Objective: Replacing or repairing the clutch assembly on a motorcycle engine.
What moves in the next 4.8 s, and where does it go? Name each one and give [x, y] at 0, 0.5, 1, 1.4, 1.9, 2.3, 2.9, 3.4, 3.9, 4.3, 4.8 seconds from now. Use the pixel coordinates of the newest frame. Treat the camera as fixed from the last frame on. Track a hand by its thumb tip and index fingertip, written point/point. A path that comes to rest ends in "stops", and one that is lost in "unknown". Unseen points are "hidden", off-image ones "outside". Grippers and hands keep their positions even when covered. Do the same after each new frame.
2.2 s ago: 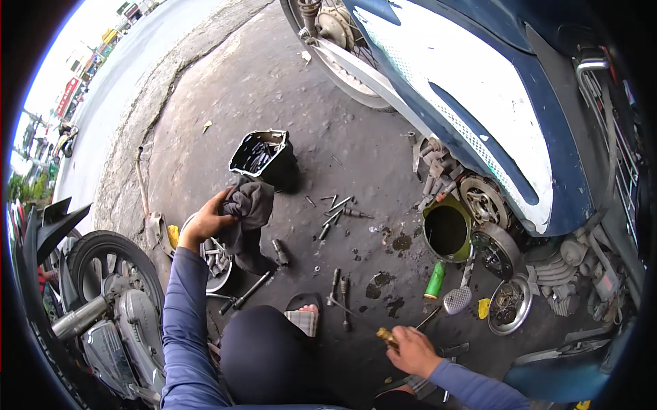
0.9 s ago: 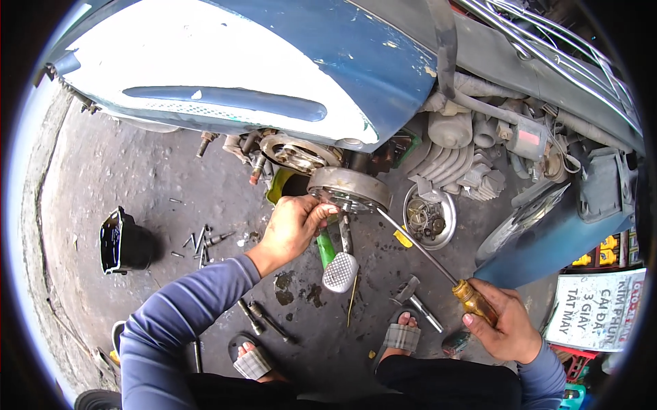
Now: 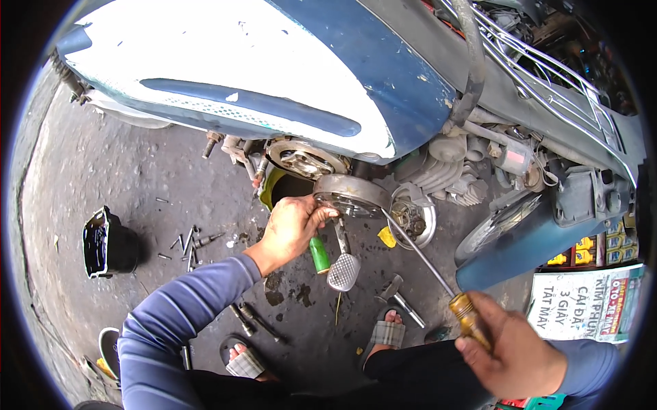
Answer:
yellow-handled screwdriver: [440, 281] [474, 228] [430, 236] [416, 269] [354, 254] [353, 249] [352, 242] [376, 254] [465, 239] [153, 178] [170, 211]
left hand: [336, 214]/[327, 215] [338, 213]/[326, 215] [348, 218]/[337, 212] [340, 220]/[331, 221] [309, 214]/[310, 207] [336, 218]/[327, 209] [332, 216]/[319, 205] [288, 219]/[288, 213] [318, 198]/[321, 197] [340, 197]/[337, 187] [345, 200]/[338, 193]
right hand: [467, 347]/[474, 303] [532, 267]/[511, 222] [486, 289]/[473, 240] [434, 305]/[430, 285] [379, 283]/[364, 266] [365, 272]/[358, 255] [371, 266]/[358, 260] [384, 282]/[382, 276] [600, 298]/[624, 166] [151, 198]/[147, 180] [172, 221]/[161, 210]

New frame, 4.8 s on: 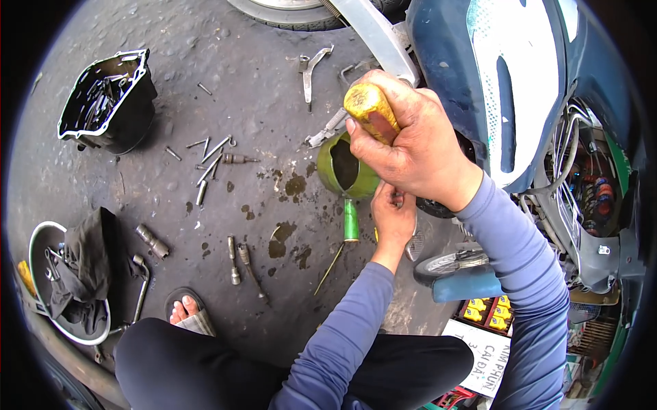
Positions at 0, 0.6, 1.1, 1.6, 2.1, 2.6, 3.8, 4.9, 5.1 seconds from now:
yellow-handled screwdriver: [376, 118] [392, 123] [366, 87] [332, 158] [443, 128] [354, 65] [446, 266] [497, 259] [479, 272]
round steel clutch drum: [435, 207] [435, 207] [435, 207] [435, 207] [435, 207] [435, 207] [440, 193] stops
left hand: [410, 190]/[407, 182] [413, 187]/[408, 180] [410, 189]/[411, 179] [416, 187]/[408, 177] [411, 190]/[410, 179] [406, 190]/[405, 178] [426, 184]/[403, 174] [431, 183]/[404, 173] [434, 186]/[409, 176]
right hand: [357, 126]/[359, 107] [366, 131]/[369, 106] [346, 104]/[355, 81] [338, 169]/[337, 145] [403, 121]/[414, 108] [339, 71]/[351, 52] [450, 301]/[462, 289] [507, 298]/[512, 276] [477, 320]/[486, 315]

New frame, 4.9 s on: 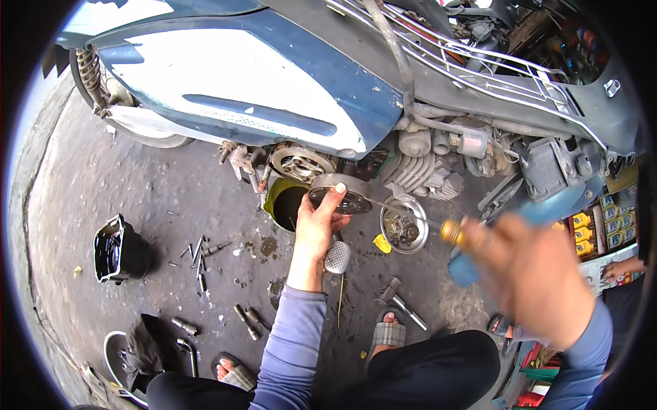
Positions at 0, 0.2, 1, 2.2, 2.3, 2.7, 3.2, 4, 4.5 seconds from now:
yellow-handled screwdriver: [439, 227] [420, 255] [437, 319] hidden hidden hidden hidden hidden hidden
metal-handled hammer: [400, 303] [400, 303] [400, 303] [383, 255] [389, 241] [378, 231] [383, 228] [374, 231] [389, 225]
round steel clutch drum: [341, 194] [349, 192] [345, 184] [300, 203] [304, 202] [304, 207] [305, 211] [312, 202] [317, 199]
left hand: [339, 187]/[330, 189] [347, 187]/[337, 189] [339, 193]/[330, 192] [266, 171]/[278, 162] [270, 169]/[282, 162] [272, 173]/[281, 165] [270, 179]/[280, 169] [279, 176]/[286, 164] [285, 173]/[293, 164]
right hand: [491, 268]/[478, 235] [440, 319]/[462, 305] [461, 334]/[459, 318] [359, 260]/[358, 261] [356, 237]/[353, 239] [346, 219]/[347, 230] [347, 221]/[347, 218] [342, 222]/[343, 228] [353, 211]/[355, 213]

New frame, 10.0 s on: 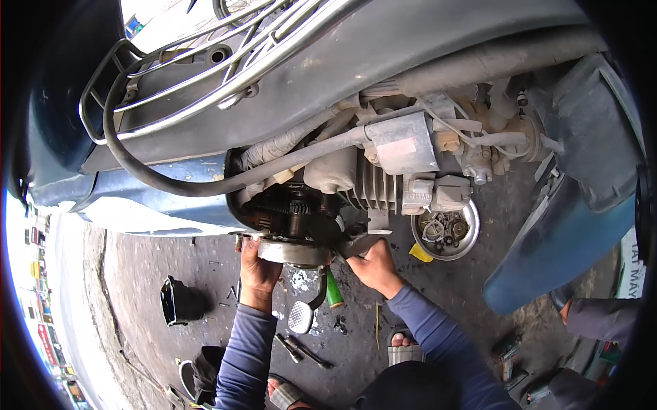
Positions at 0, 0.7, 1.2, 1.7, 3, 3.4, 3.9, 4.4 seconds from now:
metal-handled hammer: [365, 260] [388, 286] [394, 298] [423, 323] [376, 387] [421, 334] [424, 320] [390, 274]
round steel clutch drum: [294, 253] [304, 238] [304, 235] [313, 235] [308, 236] [329, 233] [315, 233] [305, 237]
left hand: [255, 237]/[261, 217] [297, 291]/[289, 283] [259, 225]/[271, 211] [257, 225]/[269, 209] [268, 223]/[271, 206] [272, 225]/[269, 205] [259, 223]/[270, 210] [258, 224]/[268, 212]
right hand: [346, 252]/[349, 248] [375, 265]/[379, 272] [376, 282]/[386, 288] [412, 319]/[417, 326] [301, 268]/[296, 242] [405, 317]/[419, 312] [419, 321]/[430, 314] [374, 252]/[384, 258]

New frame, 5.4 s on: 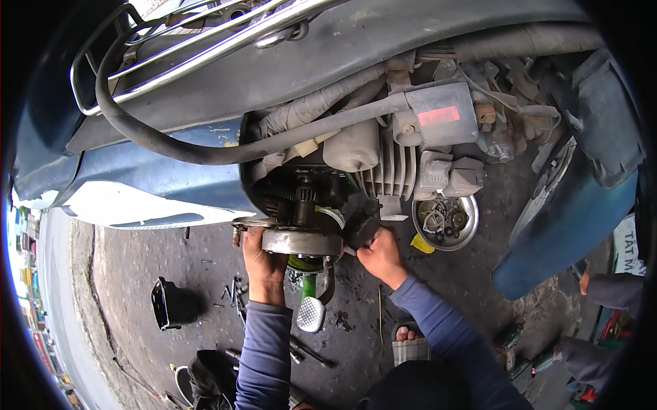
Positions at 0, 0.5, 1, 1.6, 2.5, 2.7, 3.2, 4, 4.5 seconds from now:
metal-handled hammer: [364, 235] [363, 231] [366, 230] [365, 235] [373, 247] [371, 238] [369, 249] [355, 261] [445, 316]
round steel clutch drum: [302, 243] [300, 245] [302, 242] [302, 244] [302, 242] [298, 244] [298, 245] [298, 261] [319, 252]
left hand: [258, 221]/[267, 213] [257, 230]/[259, 212] [258, 226]/[258, 206] [256, 226]/[260, 209] [255, 225]/[259, 206] [253, 227]/[256, 208] [257, 227]/[259, 208] [252, 241]/[262, 223] [265, 235]/[262, 213]
right hand: [354, 239]/[364, 240] [354, 234]/[363, 236] [357, 240]/[358, 229] [354, 241]/[361, 239] [349, 236]/[362, 240] [351, 238]/[365, 241] [349, 239]/[358, 239] [338, 244]/[340, 241] [432, 316]/[441, 316]

